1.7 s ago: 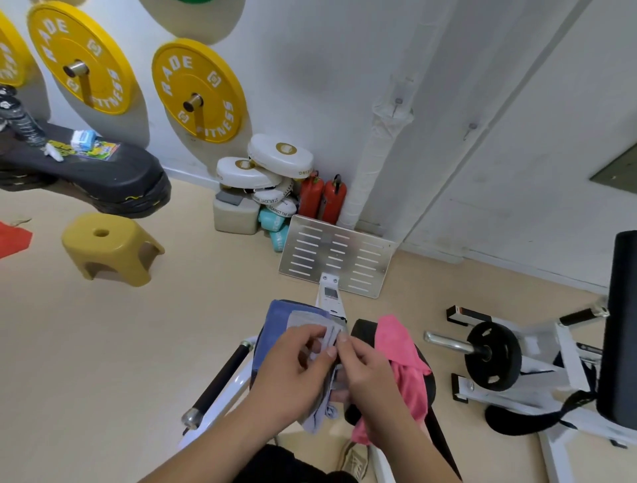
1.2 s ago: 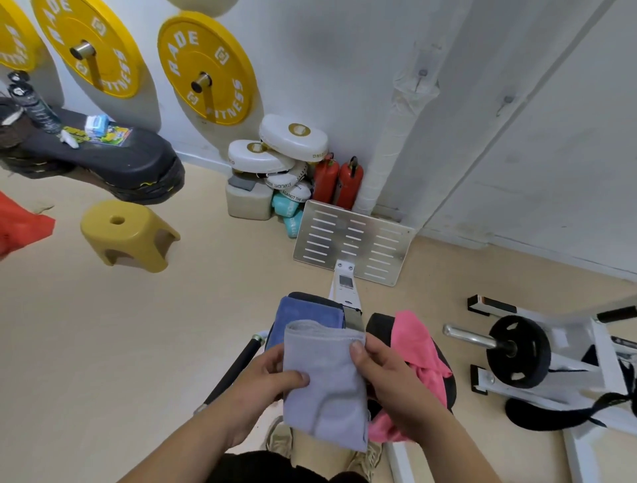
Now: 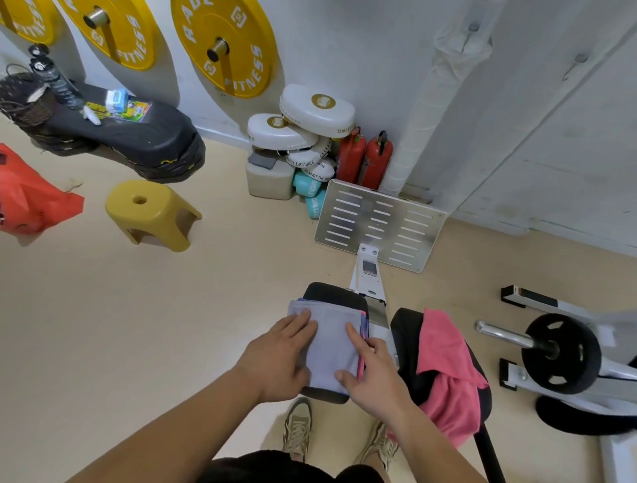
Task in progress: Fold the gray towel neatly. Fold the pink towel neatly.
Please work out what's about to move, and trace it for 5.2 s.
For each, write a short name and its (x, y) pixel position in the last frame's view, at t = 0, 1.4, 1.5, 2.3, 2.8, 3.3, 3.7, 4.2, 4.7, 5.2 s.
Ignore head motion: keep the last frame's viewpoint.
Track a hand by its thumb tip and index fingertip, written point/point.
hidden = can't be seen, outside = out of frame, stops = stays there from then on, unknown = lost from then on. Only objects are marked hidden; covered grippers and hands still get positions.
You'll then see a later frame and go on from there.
pink towel: (448, 378) (469, 392) (485, 397) outside outside outside outside outside outside outside
left hand: (307, 363)/(314, 316) (458, 360)/(459, 367) (482, 361)/(488, 363) (555, 402)/(593, 427) outside outside outside outside outside outside
right hand: (337, 370)/(350, 321) (556, 419)/(549, 409) (541, 411)/(539, 384) (551, 449)/(556, 454) outside outside outside outside unknown

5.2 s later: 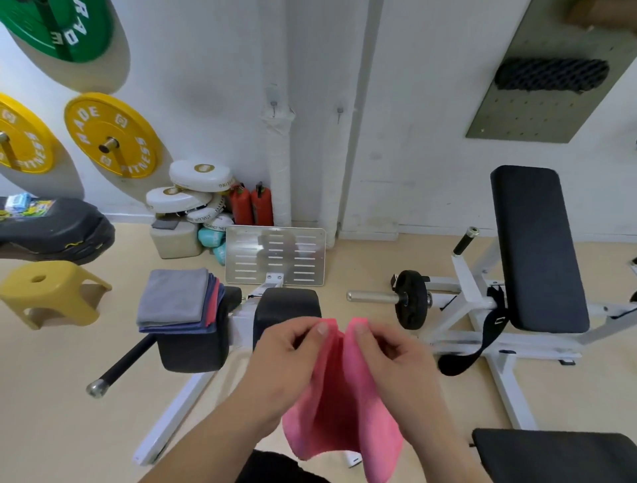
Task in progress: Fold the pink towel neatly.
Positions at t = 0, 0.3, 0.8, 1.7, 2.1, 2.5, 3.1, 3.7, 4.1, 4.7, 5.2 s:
pink towel: (341, 394) (330, 393) (328, 403) (353, 400) (368, 362) (382, 355) (380, 375) (390, 336) (355, 357) (297, 326) (221, 260)
left hand: (324, 325)/(342, 327) (325, 342)/(344, 335) (333, 342)/(344, 333) (351, 351)/(356, 330) (335, 369)/(339, 371) (327, 364)/(326, 364) (337, 362)/(338, 364) (296, 344)/(306, 332) (270, 310)/(277, 315) (278, 292)/(286, 299) (224, 248)/(234, 253)
right hand: (359, 326)/(348, 336) (338, 347)/(331, 336) (340, 355)/(312, 347) (365, 340)/(359, 347) (404, 307)/(398, 318) (412, 299)/(406, 306) (401, 308)/(395, 317) (457, 299)/(444, 303) (452, 303)/(439, 311) (324, 297)/(322, 301) (230, 247)/(219, 250)

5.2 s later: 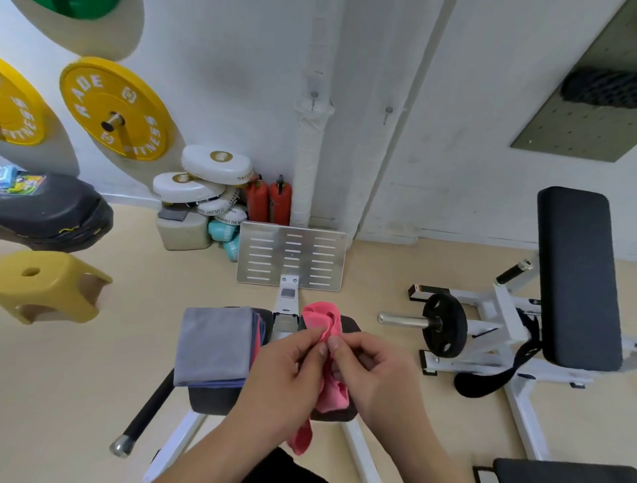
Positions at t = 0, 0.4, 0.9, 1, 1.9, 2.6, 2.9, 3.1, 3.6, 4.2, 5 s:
pink towel: (324, 367) (299, 325) (263, 340) (253, 338) (217, 329) (291, 326) (289, 327) (281, 313) (283, 318) (299, 324) (322, 320)
left hand: (325, 345)/(341, 357) (289, 323)/(315, 315) (247, 306)/(266, 296) (234, 306)/(253, 295) (223, 297)/(229, 283) (236, 356)/(235, 346) (246, 361)/(248, 345) (255, 348)/(256, 333) (256, 325)/(269, 308) (272, 330)/(277, 329) (262, 350)/(261, 342)
right hand: (333, 346)/(324, 355) (339, 321)/(326, 323) (294, 343)/(297, 335) (287, 358)/(286, 349) (215, 324)/(222, 267) (345, 258)/(344, 271) (324, 263)/(319, 271) (310, 274)/(299, 282) (297, 278)/(285, 283) (311, 286)/(298, 284) (370, 280)/(359, 286)

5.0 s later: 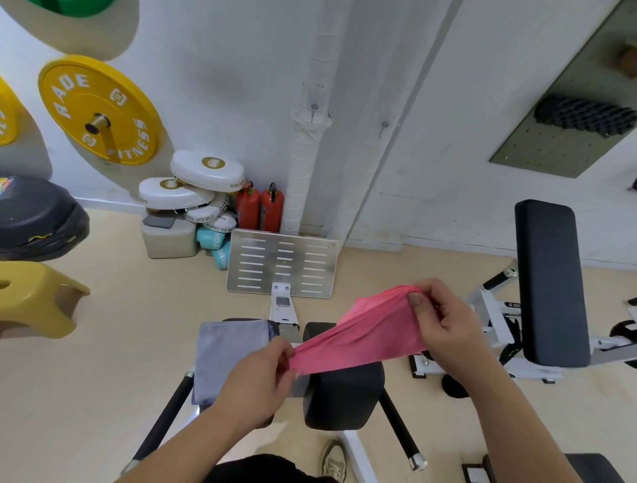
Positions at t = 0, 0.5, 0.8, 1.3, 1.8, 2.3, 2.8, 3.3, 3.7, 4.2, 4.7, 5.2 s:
pink towel: (363, 334) (356, 369) (360, 373) (320, 376) (246, 398) outside outside outside outside (136, 79) (238, 1) outside
left hand: (297, 365)/(296, 357) (308, 384)/(313, 325) (305, 406)/(296, 395) (248, 351)/(249, 358) (242, 357)/(245, 384) (158, 428)/(174, 430) outside outside outside (107, 74)/(130, 88) outside outside
right hand: (413, 296)/(405, 302) (393, 326)/(383, 334) (401, 317)/(392, 329) (392, 328)/(383, 339) (248, 360)/(246, 372) (182, 441)/(185, 454) outside outside outside (159, 65)/(161, 72) outside outside

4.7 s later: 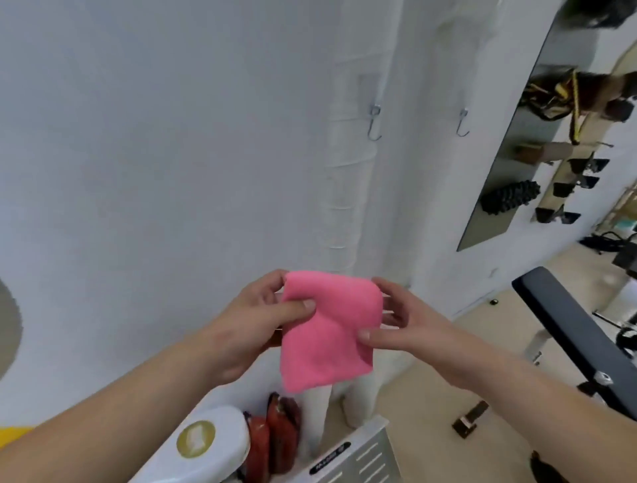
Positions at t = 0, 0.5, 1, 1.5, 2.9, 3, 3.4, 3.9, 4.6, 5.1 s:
pink towel: (329, 330) (389, 131) outside outside outside outside outside outside outside outside
left hand: (313, 311)/(312, 294) (371, 87)/(378, 82) outside outside outside outside outside outside (407, 24)/(414, 16) (382, 342)/(387, 342)
right hand: (357, 340)/(363, 287) (436, 82)/(424, 85) outside outside outside outside outside outside outside/(445, 15) (405, 350)/(405, 359)

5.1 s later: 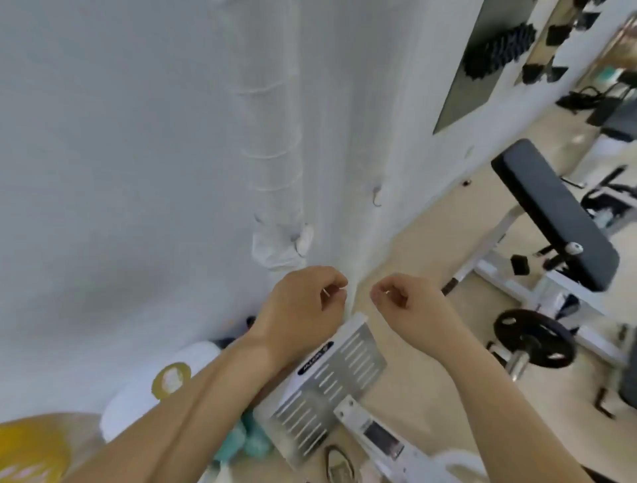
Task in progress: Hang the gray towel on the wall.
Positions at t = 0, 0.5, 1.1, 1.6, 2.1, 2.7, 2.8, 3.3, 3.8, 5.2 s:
gray towel: hidden outside outside outside outside outside outside (277, 250) outside outside
left hand: (341, 289)/(348, 286) outside outside outside outside outside outside/(439, 478) (267, 232)/(264, 229) outside outside
right hand: (374, 291)/(374, 301) outside outside outside outside outside/(529, 459) (482, 470)/(481, 411) (355, 190)/(355, 207) outside outside

